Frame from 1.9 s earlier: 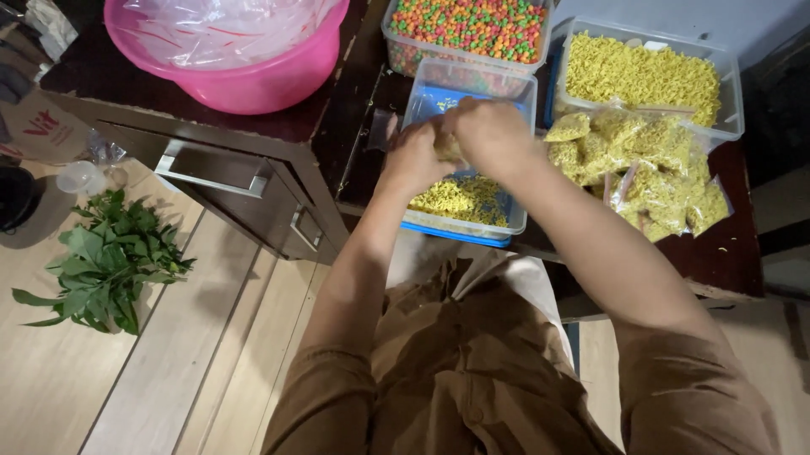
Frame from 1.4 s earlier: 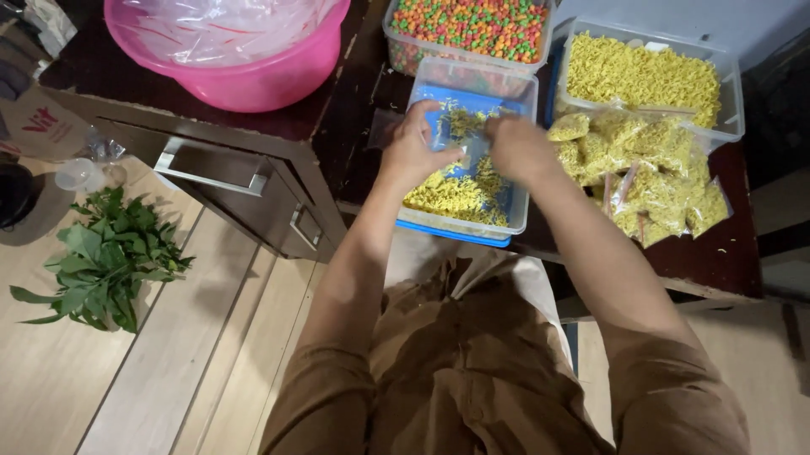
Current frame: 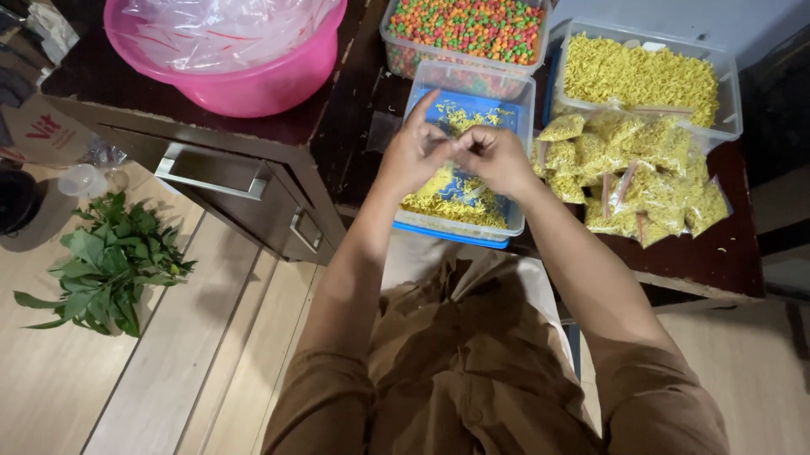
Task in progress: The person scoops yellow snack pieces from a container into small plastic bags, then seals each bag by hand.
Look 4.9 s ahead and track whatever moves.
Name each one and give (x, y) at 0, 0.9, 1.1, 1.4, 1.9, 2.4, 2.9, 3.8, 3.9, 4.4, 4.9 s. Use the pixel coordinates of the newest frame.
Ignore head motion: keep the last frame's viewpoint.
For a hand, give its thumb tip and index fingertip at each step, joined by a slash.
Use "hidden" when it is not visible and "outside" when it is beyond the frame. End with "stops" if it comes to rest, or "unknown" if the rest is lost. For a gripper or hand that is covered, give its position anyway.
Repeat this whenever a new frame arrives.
small clear zip bag: (440, 164) (439, 151) (436, 148) (433, 147) (433, 147) (433, 146) (431, 141) (441, 142) (438, 149) (422, 138) (423, 138)
small spoon: hidden hidden hidden hidden hidden hidden (450, 190) (452, 172) (452, 170) (453, 161) (457, 169)
left hand: (455, 150)/(434, 90) (460, 163)/(451, 124) (461, 149)/(445, 117) (460, 147)/(444, 115) (456, 147)/(442, 113) (457, 147)/(443, 112) (450, 144)/(440, 108) (462, 158)/(446, 118) (461, 156)/(446, 120) (445, 124)/(424, 97) (450, 130)/(431, 100)
right hand: (454, 153)/(455, 146) (470, 143)/(466, 138) (453, 188)/(470, 198) (451, 207)/(458, 199) (463, 191)/(459, 195) (447, 205)/(444, 207) (462, 185)/(451, 182) (452, 141)/(452, 138) (450, 154)/(451, 131) (467, 169)/(467, 170) (442, 203)/(434, 200)

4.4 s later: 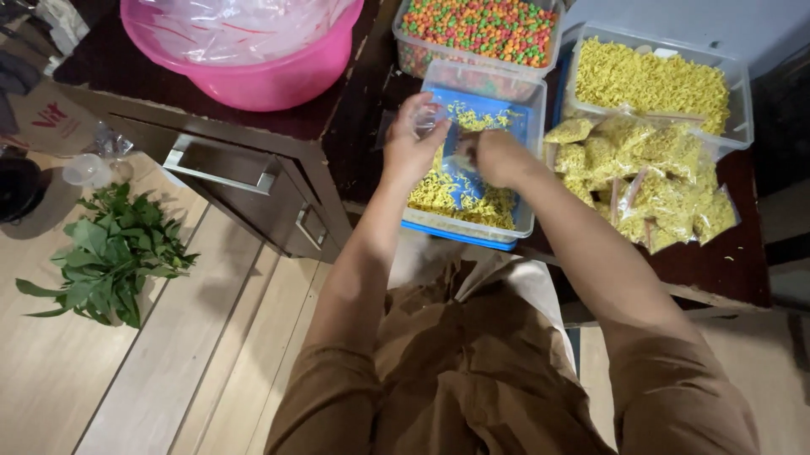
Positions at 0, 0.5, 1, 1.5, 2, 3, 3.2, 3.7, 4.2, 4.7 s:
small clear zip bag: (430, 136) (431, 137) (438, 134) (448, 143) (451, 144) (428, 145) (424, 151) (428, 150) (434, 154) (430, 156)
small spoon: (461, 161) (465, 169) (470, 178) (477, 127) (457, 130) hidden hidden (465, 181) (456, 133) (462, 119)
left hand: (454, 123)/(434, 95) (459, 129)/(440, 99) (458, 138)/(448, 102) (460, 149)/(459, 112) (465, 154)/(456, 119) (436, 137)/(429, 99) (438, 142)/(424, 103) (444, 154)/(427, 98) (452, 159)/(438, 99) (450, 154)/(439, 97)
right hand: (474, 168)/(474, 170) (449, 202)/(440, 199) (483, 175)/(470, 169) (499, 131)/(489, 126) (472, 130)/(456, 135) (481, 199)/(470, 205) (462, 201)/(455, 205) (478, 174)/(466, 176) (472, 130)/(465, 130) (480, 105)/(470, 122)

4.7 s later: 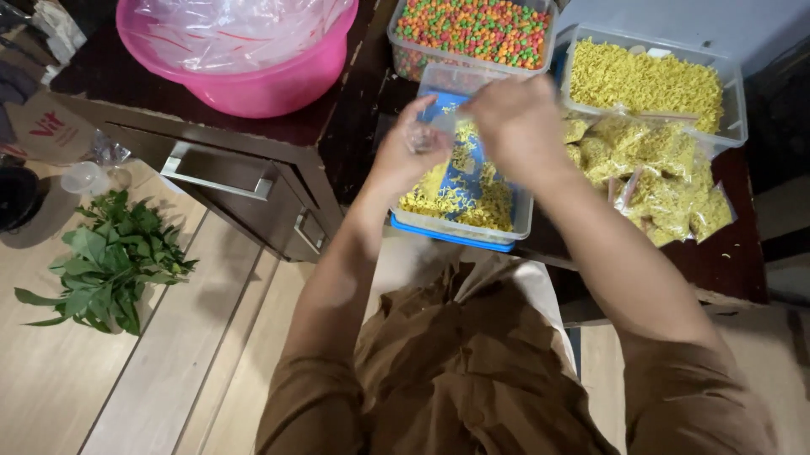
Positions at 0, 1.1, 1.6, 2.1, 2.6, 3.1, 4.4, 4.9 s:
small clear zip bag: (428, 157) (424, 153) (460, 157) (467, 150) (442, 157) (461, 163) (481, 174) (486, 176)
small spoon: (458, 119) (468, 194) (483, 139) (475, 135) hidden hidden hidden hidden
left hand: (447, 154)/(435, 98) (443, 138)/(410, 79) (464, 163)/(459, 96) (480, 167)/(466, 94) (459, 151)/(443, 87) (466, 147)/(443, 103) (482, 153)/(484, 153) (475, 154)/(479, 155)
right hand: (476, 105)/(466, 122) (473, 186)/(464, 192) (508, 138)/(500, 137) (497, 131)/(485, 136) (558, 128)/(526, 123) (467, 181)/(475, 148) (502, 153)/(496, 157) (500, 153)/(495, 164)

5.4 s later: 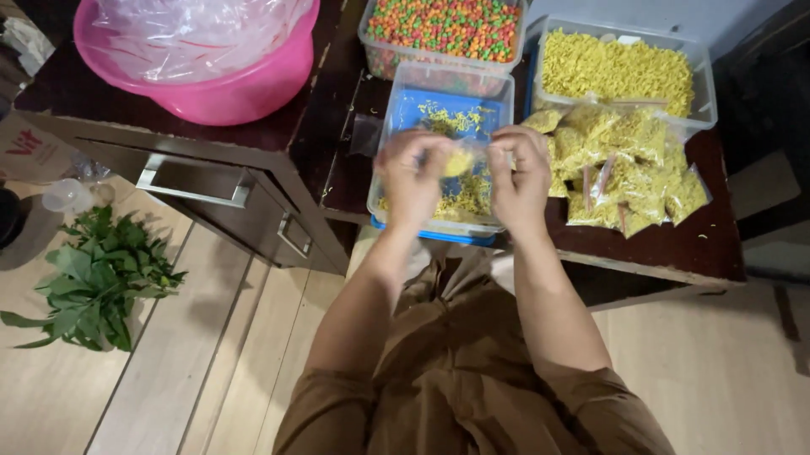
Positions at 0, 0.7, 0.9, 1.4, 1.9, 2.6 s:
small clear zip bag: (461, 161) (464, 179) (464, 179) (461, 177) (457, 178) (465, 173)
left hand: (450, 150)/(454, 152) (457, 158)/(460, 153) (458, 162)/(460, 155) (453, 159)/(454, 159) (459, 164)/(459, 161) (475, 194)/(456, 189)
right hand: (488, 147)/(481, 153) (488, 152)/(484, 149) (482, 154)/(476, 156) (477, 153)/(471, 155) (470, 157)/(467, 152) (486, 152)/(481, 145)

